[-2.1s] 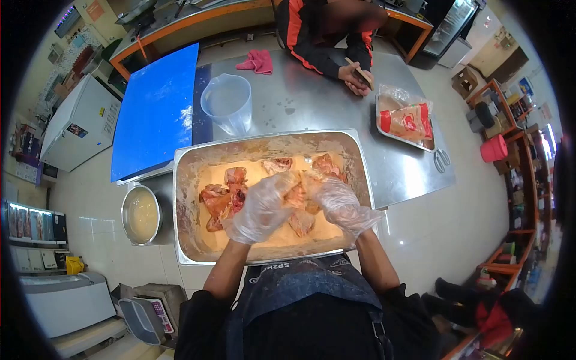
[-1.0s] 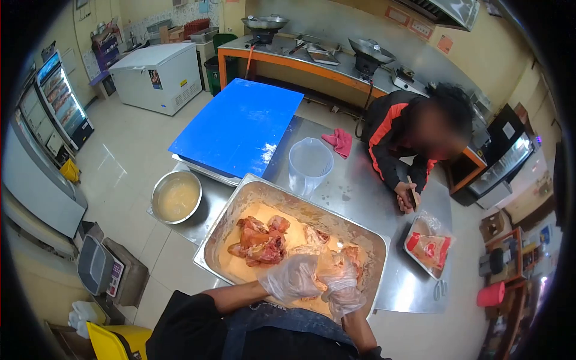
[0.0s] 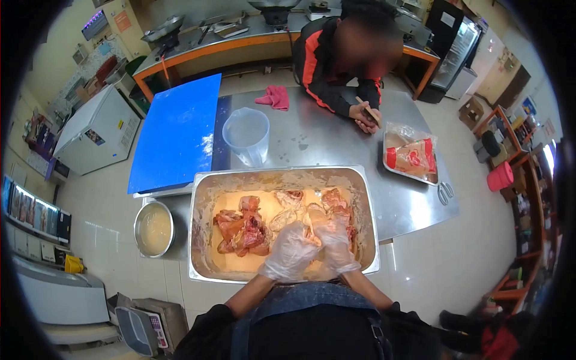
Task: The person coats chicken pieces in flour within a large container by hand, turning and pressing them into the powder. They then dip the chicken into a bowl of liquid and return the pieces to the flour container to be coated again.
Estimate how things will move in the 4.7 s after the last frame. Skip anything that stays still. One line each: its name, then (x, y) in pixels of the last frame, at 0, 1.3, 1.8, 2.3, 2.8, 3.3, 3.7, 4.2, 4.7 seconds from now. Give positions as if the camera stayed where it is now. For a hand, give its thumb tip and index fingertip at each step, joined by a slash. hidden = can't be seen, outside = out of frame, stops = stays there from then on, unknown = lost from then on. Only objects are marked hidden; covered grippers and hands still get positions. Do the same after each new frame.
chicken piece: (350, 234) (350, 234) (350, 234) (350, 234) (350, 234) (341, 239) (322, 248) (326, 237) hidden
left hand: (307, 244)/(308, 239) (308, 244)/(303, 243) (321, 250)/(315, 225) (316, 248)/(320, 235) (271, 196)/(296, 192) (236, 185)/(265, 182) (274, 203)/(285, 203) (306, 221)/(318, 222) (253, 228)/(256, 223)
right hand: (316, 231)/(318, 221) (312, 238)/(319, 230) (313, 245)/(304, 238) (307, 213)/(304, 208) (285, 257)/(282, 251) (338, 236)/(336, 228) (331, 257)/(329, 245) (331, 225)/(331, 216) (303, 227)/(306, 225)

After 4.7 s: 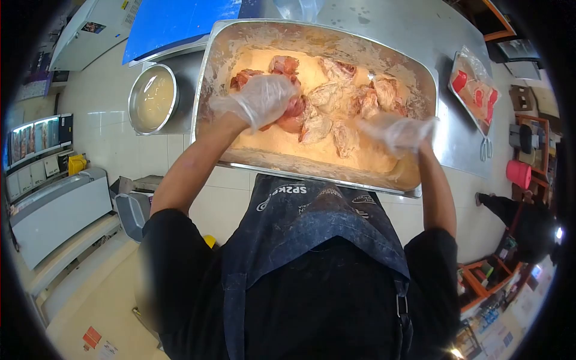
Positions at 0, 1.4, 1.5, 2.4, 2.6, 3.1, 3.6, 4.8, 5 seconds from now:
chicken piece: (345, 138) (308, 118) (313, 118) hidden hidden hidden hidden hidden hidden
chicken piece: (388, 92) (388, 92) (388, 92) (388, 92) (388, 92) (370, 84) hidden hidden hidden
clump of raw chicken pieces: (277, 103) (288, 135) (292, 135) (294, 145) (294, 145) (294, 145) (294, 145) hidden hidden
left hand: (288, 98)/(292, 91) (306, 99)/(301, 105) (306, 108)/(296, 96) (291, 104)/(271, 99) (326, 89)/(307, 90) (328, 78)/(310, 70) (329, 57)/(297, 57) (283, 90)/(271, 99) (263, 103)/(250, 97)
right hand: (363, 114)/(360, 112) (310, 109)/(303, 100) (308, 109)/(306, 107) (369, 124)/(369, 114) (346, 123)/(337, 104) (380, 86)/(387, 87) (348, 86)/(348, 81) (323, 100)/(318, 96) (361, 108)/(347, 99)

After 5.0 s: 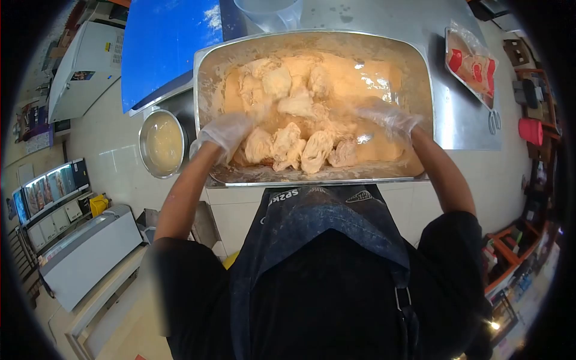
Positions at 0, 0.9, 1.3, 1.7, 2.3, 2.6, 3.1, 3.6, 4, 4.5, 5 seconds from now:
left hand: (265, 131)/(251, 125) (274, 130)/(253, 136) (289, 159)/(290, 129) (274, 84)/(268, 81) (262, 116)/(246, 127) (286, 135)/(281, 134) (271, 152)/(258, 147) (269, 104)/(265, 103) (292, 96)/(281, 84) (272, 125)/(259, 122) (257, 134)/(241, 140)
right hand: (357, 120)/(344, 108) (356, 146)/(365, 138) (322, 131)/(314, 124) (353, 64)/(342, 66) (332, 153)/(322, 137) (318, 121)/(317, 114) (344, 124)/(331, 115) (380, 74)/(355, 66) (312, 64)/(307, 60) (354, 103)/(354, 102) (366, 92)/(361, 90)

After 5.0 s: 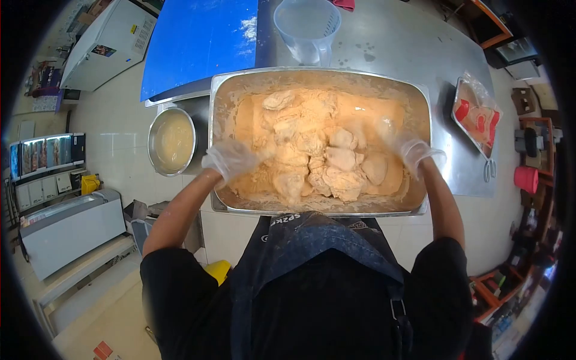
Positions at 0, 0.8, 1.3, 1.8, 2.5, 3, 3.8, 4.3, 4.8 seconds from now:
chicken piece: hidden hidden hidden hidden hidden hidden hidden (271, 132) (288, 159)
left hand: (270, 155)/(252, 157) (299, 108)/(290, 112) (297, 148)/(275, 146) (359, 158)/(357, 141) (279, 131)/(273, 114) (347, 142)/(353, 119) (264, 182)/(258, 169) (278, 142)/(276, 139) (289, 173)/(293, 163)
right hand: (376, 133)/(371, 130) (310, 96)/(313, 94) (371, 172)/(372, 158) (387, 143)/(384, 142) (341, 135)/(344, 128) (369, 133)/(366, 131) (361, 140)/(366, 132) (360, 136)/(366, 132) (353, 138)/(349, 130)

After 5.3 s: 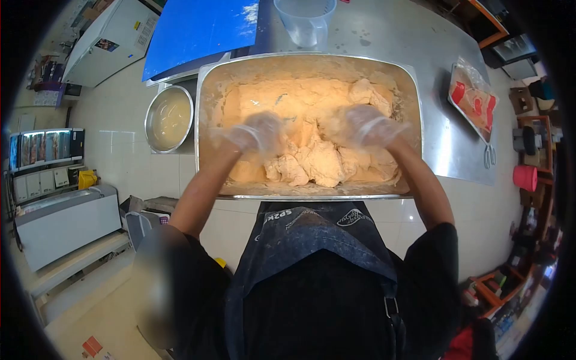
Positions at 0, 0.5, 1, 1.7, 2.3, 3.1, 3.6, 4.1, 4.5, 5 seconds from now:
chicken piece: (275, 129) (264, 135) (276, 121) (254, 121) (256, 125) (248, 109) (234, 102) (151, 114) (176, 116) (178, 119)
chicken piece: (340, 126) (349, 129) (314, 123) (308, 96) (305, 91) (336, 113) (286, 116) (295, 118) (304, 118) (296, 116)
left hand: (280, 138)/(281, 131) (272, 132)/(274, 128) (281, 106)/(283, 104) (251, 108)/(251, 107) (251, 123)/(246, 125) (241, 107)/(246, 104) (227, 108)/(231, 96) (152, 119)/(151, 116) (177, 111)/(175, 110) (185, 113)/(184, 111)
right hand: (346, 132)/(344, 124) (364, 131)/(364, 121) (326, 109)/(326, 97) (300, 89)/(317, 88) (302, 98)/(307, 88) (343, 104)/(351, 99) (288, 97)/(288, 85) (298, 114)/(302, 104) (308, 111)/(311, 104) (302, 110)/(303, 104)

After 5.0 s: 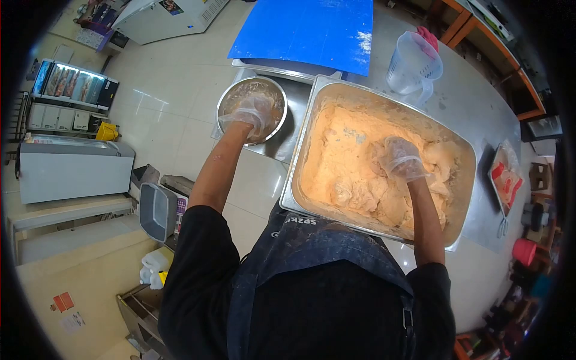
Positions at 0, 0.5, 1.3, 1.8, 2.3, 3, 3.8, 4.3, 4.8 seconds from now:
chicken piece: (257, 112) (250, 113) (259, 116) (260, 112) (246, 113) (240, 100) (280, 82) (366, 131) hidden
chicken piece: (381, 157) (381, 158) (380, 158) (380, 156) (381, 155) (382, 155) (421, 159) (426, 183) (434, 187)
left hand: (268, 110)/(266, 106) (245, 108)/(241, 106) (265, 115)/(257, 113) (266, 112)/(255, 111) (245, 111)/(248, 106) (236, 88)/(238, 86) (282, 72)/(285, 69) (350, 177)/(354, 176) (395, 154)/(399, 161)
right hand: (389, 154)/(390, 148) (387, 153)/(390, 150) (380, 147)/(390, 151) (388, 155)/(387, 148) (408, 143)/(405, 145) (406, 152)/(397, 148) (427, 159)/(428, 153) (430, 183)/(437, 178) (437, 183)/(440, 179)

